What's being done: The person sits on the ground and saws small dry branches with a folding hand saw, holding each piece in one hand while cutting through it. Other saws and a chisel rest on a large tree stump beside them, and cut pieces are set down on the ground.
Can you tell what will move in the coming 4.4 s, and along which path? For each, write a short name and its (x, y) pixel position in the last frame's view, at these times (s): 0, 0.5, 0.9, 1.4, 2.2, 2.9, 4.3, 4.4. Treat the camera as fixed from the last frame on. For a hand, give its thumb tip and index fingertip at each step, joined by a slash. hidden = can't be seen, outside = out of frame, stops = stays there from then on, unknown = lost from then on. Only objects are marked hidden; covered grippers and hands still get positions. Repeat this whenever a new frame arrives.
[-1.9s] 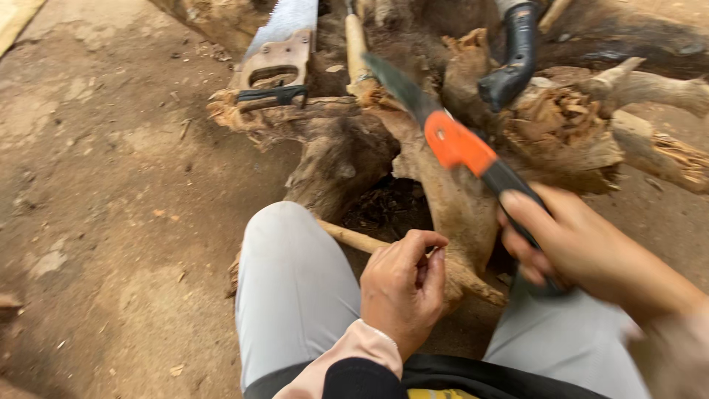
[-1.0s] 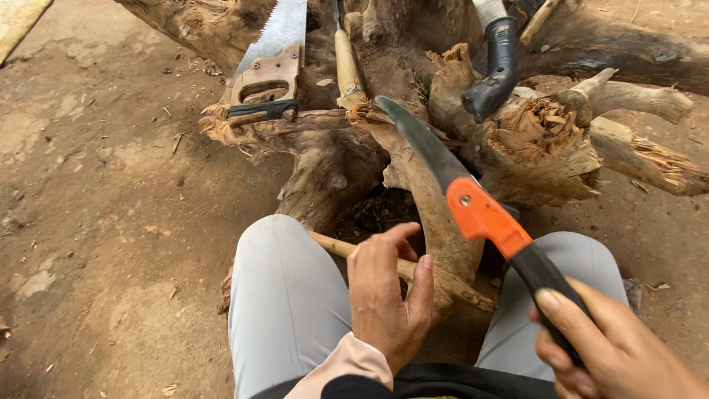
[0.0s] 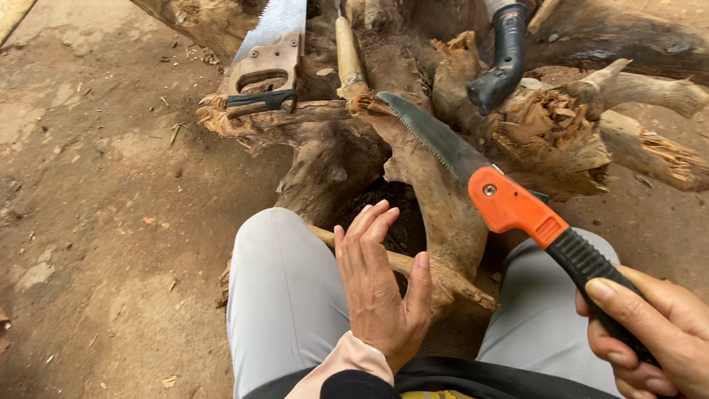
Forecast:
folding saw with orange and black handle: (523, 211) (531, 211) (462, 155) (448, 144) (507, 203) (454, 161) (502, 214) (506, 216)
left hand: (422, 257)/(392, 211) (422, 259)/(394, 213) (422, 257)/(395, 213) (422, 257)/(396, 213) (425, 259)/(397, 212) (425, 257)/(396, 212) (364, 117)/(362, 88) (369, 119)/(365, 95)
right hand: (582, 270)/(577, 289) (592, 265)/(590, 290) (516, 206)/(519, 234) (499, 195)/(500, 219) (560, 261)/(553, 282) (495, 220)/(497, 242) (542, 276)/(545, 295) (547, 277)/(552, 298)

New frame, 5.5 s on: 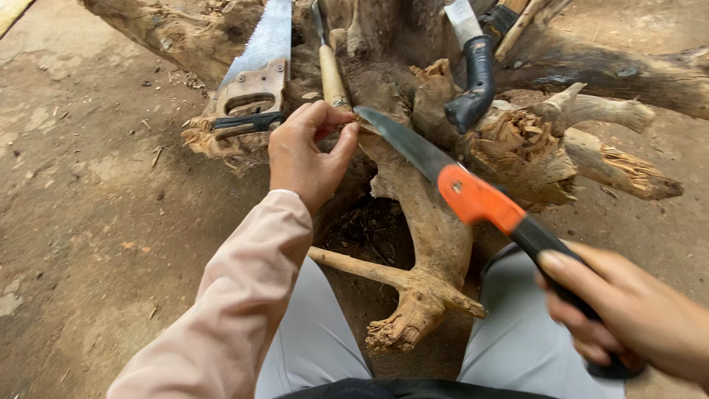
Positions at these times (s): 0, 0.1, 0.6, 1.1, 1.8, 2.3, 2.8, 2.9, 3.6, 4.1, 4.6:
folding saw with orange and black handle: (487, 204) (448, 168) (446, 159) (504, 188) (446, 158) (441, 163) (450, 178) (450, 179) (454, 179) (454, 177) (456, 171)
left hand: (353, 126)/(346, 119) (354, 124)/(347, 118) (352, 124)/(347, 118) (351, 123)/(344, 118) (352, 119)/(345, 115) (347, 96)/(341, 96) (364, 133)/(339, 111) (363, 135)/(338, 112) (364, 107)/(367, 91) (198, 115)/(188, 114) (209, 165)/(184, 141)
right hand: (544, 260)/(545, 282) (508, 221)/(514, 246) (505, 198)/(508, 228) (579, 228)/(581, 264) (499, 178)/(501, 215) (494, 187)/(489, 218) (504, 205)/(494, 239) (505, 207)/(494, 240) (507, 205)/(498, 241) (508, 204)/(499, 238) (517, 202)/(509, 224)

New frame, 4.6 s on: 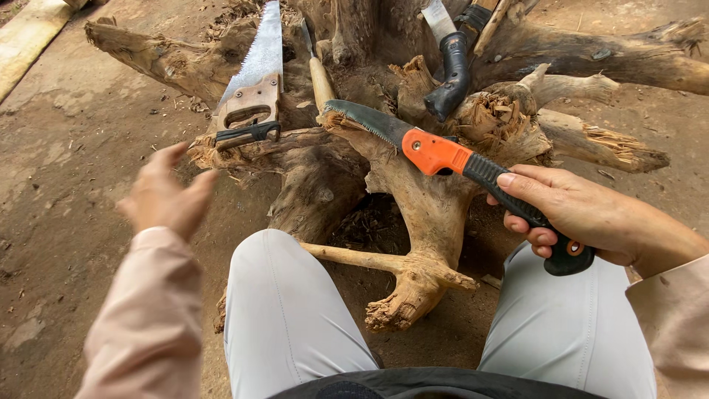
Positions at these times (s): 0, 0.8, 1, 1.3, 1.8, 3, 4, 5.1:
folding saw with orange and black handle: (442, 155) (471, 158) (454, 156) (456, 152) (463, 157) (484, 189) (474, 190) (473, 202)
left hand: (211, 172)/(187, 152) (353, 127)/(328, 117) (355, 128)/(332, 121) stops
right hand: (502, 178)/(498, 201) (532, 180)/(531, 210) (513, 172)/(514, 205) (511, 169)/(514, 203) (533, 182)/(539, 218) (539, 220)/(544, 246) (517, 222)/(523, 247) (526, 240)/(526, 265)

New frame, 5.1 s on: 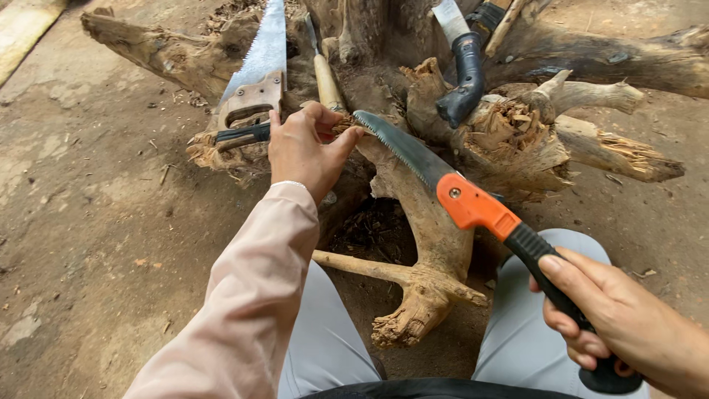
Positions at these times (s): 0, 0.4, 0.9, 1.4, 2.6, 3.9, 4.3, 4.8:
folding saw with orange and black handle: (482, 209) (433, 172) (427, 167) (415, 153) (465, 193) (464, 188) (489, 210) (449, 188)
right hand: (537, 251)/(535, 276) (486, 218)/(492, 244) (479, 216)/(484, 243) (461, 196)/(469, 221) (516, 234)/(515, 258) (516, 231)/(520, 255) (540, 251)/(539, 274) (498, 238)/(503, 265)

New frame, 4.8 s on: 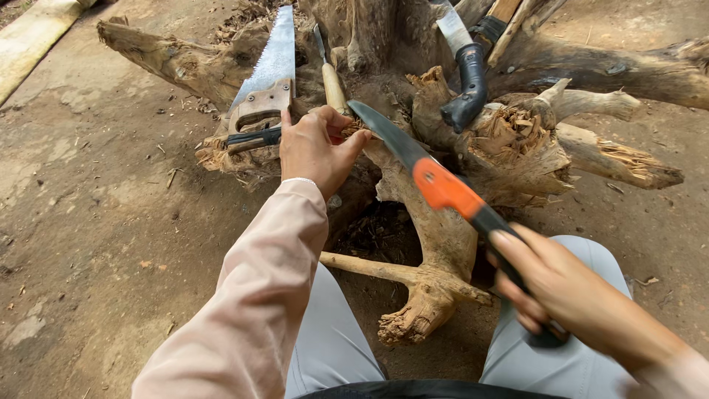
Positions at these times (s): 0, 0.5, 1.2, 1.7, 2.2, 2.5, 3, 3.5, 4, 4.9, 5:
folding saw with orange and black handle: (453, 193) (430, 172) (493, 216) (492, 213) (455, 181) (434, 163) (442, 169) (441, 167) (438, 164) (524, 176) (475, 161)
right hand: (500, 242)/(505, 268) (478, 216)/(478, 240) (546, 260)/(543, 281) (547, 258)/(545, 280) (503, 223)/(509, 249) (484, 205)/(489, 232) (497, 213)/(502, 237) (496, 206)/(502, 235) (492, 203)/(500, 228) (580, 188)/(591, 220) (542, 185)/(555, 215)

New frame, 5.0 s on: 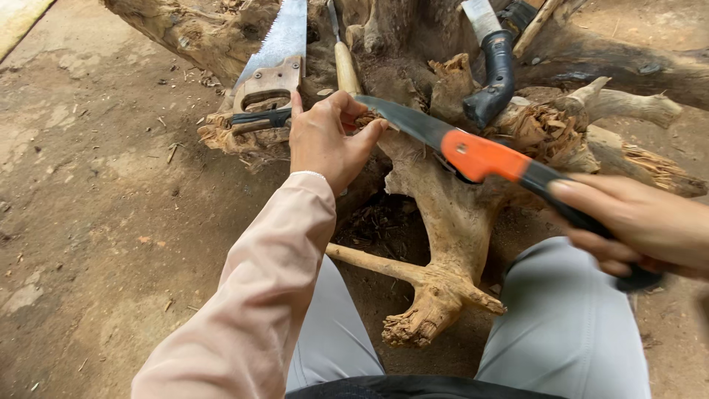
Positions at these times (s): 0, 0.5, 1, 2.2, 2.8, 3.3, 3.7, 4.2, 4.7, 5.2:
folding saw with orange and black handle: (492, 160) (482, 157) (484, 155) (456, 154) (485, 163) (514, 197) (446, 150) (439, 141) stops
right hand: (562, 191)/(571, 222) (545, 187)/(556, 220) (550, 185)/(561, 217) (512, 180)/(520, 213) (535, 188)/(543, 223) (582, 241)/(590, 270) (486, 175)/(493, 209) (482, 171)/(489, 203) (480, 173)/(489, 205) (482, 179)/(490, 209)

